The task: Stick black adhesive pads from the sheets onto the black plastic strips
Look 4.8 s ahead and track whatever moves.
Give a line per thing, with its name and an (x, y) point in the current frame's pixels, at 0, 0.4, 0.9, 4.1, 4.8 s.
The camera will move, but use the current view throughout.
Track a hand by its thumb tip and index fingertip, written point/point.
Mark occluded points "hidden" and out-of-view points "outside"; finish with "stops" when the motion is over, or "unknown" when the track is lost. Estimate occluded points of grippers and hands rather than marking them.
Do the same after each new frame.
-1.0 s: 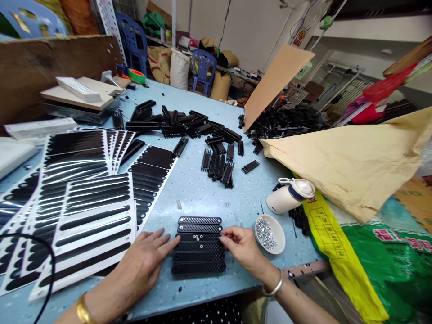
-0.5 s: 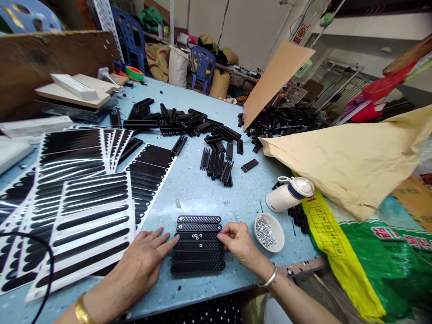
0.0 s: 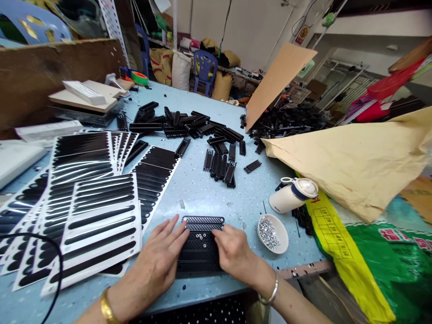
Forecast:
left hand: (174, 248)/(194, 232) (183, 281)/(212, 260) (176, 265)/(201, 244) (187, 271)/(190, 259) (162, 263)/(185, 246)
right hand: (220, 239)/(211, 237) (224, 262)/(211, 256) (223, 263)/(206, 247) (157, 194)/(161, 195) (237, 273)/(229, 274)

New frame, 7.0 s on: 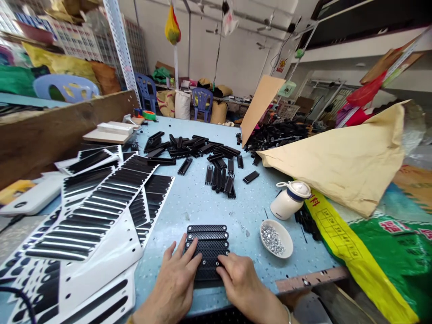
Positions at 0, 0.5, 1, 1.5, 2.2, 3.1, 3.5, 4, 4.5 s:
left hand: (187, 271)/(203, 257) (178, 278)/(196, 258) (175, 284)/(197, 264) (175, 286)/(197, 264) (175, 283)/(194, 264) (163, 288)/(188, 264) (165, 290)/(190, 263) (160, 278)/(192, 265) (155, 278)/(169, 263)
right hand: (223, 266)/(216, 264) (235, 271)/(224, 265) (233, 278)/(217, 263) (238, 277)/(222, 263) (240, 282)/(227, 267) (237, 282)/(227, 266) (239, 282)/(228, 266) (236, 271)/(228, 271) (209, 262)/(209, 280)

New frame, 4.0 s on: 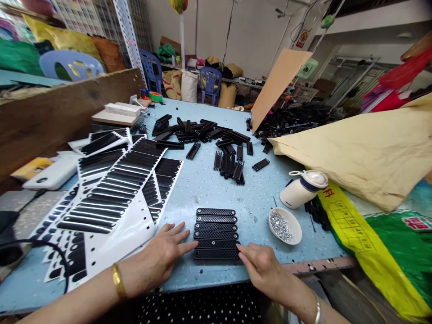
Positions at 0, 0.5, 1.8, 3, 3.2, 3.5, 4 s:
left hand: (172, 253)/(201, 245) (167, 254)/(179, 241) (198, 256)/(197, 250) (197, 258)/(196, 249) unknown
right hand: (244, 253)/(235, 252) (217, 243)/(217, 259) (239, 250)/(238, 253) (284, 227)/(283, 227) (280, 223)/(280, 227) (285, 221)/(280, 224) (213, 254)/(209, 260)

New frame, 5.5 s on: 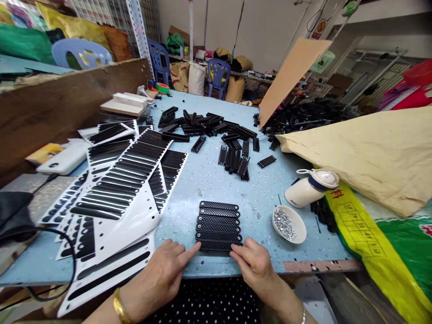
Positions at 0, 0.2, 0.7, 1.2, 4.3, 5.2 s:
partly used white sheet of adhesive pads: (126, 225) (126, 225) (126, 225) (126, 225) (98, 272) (134, 272)
left hand: (177, 260)/(203, 244) (175, 256)/(203, 246) (171, 253)/(202, 244) (116, 277)/(102, 249) (92, 283)/(115, 257) (117, 276)/(130, 271)
right hand: (236, 250)/(229, 252) (235, 250)/(228, 253) (235, 248)/(230, 254) (177, 270)/(164, 272) (126, 268)/(114, 258) (129, 266)/(121, 268)

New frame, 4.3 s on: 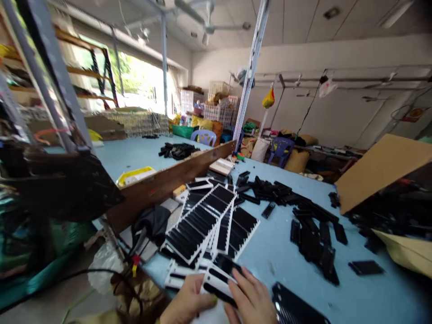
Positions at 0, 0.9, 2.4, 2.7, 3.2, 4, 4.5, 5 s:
partly used white sheet of adhesive pads: (215, 290) (227, 313) (232, 265) stops
black adhesive pad: hidden (227, 294) outside outside outside outside outside outside
left hand: (223, 296)/(228, 285) (220, 305)/(222, 309) outside outside outside outside outside outside
right hand: (228, 302)/(223, 285) (222, 302)/(216, 300) outside outside outside outside outside outside

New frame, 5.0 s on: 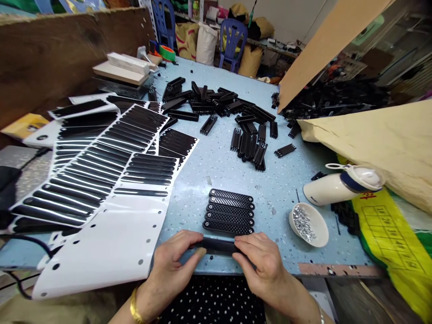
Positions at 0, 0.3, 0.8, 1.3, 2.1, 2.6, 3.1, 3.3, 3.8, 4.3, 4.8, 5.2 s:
black plastic strip: (219, 246) (219, 245) (221, 246) (222, 246) (226, 246) (239, 247) (239, 245) (231, 242) stops
black adhesive pad: (219, 244) (219, 243) (221, 244) (221, 245) (225, 244) (239, 245) (240, 244) (232, 241) (233, 240) (232, 242) stops
thin metal pin: (298, 195) (298, 195) (298, 195) (298, 195) (298, 195) (298, 195) (298, 195) (298, 195) (288, 209) (274, 230) (259, 251) (255, 252)
left hand: (200, 245)/(206, 240) (201, 247)/(207, 236) (202, 246)/(211, 243) (203, 246)/(211, 241) (204, 247)/(207, 233) (239, 257)/(253, 251) (240, 249)/(249, 244) (239, 247)/(245, 241) (239, 251)/(247, 242) (241, 250)/(249, 243) (245, 250)/(250, 243) (244, 251)/(249, 243)
right hand: (238, 252)/(231, 246) (238, 250)/(231, 245) (236, 250)/(230, 243) (238, 251)/(233, 241) (262, 259)/(260, 250) (252, 253)/(250, 242) (271, 253)/(264, 246) (317, 215)/(309, 216) (283, 182)/(288, 180) (282, 232)/(273, 221) (272, 260)/(262, 266) (271, 261)/(268, 274)

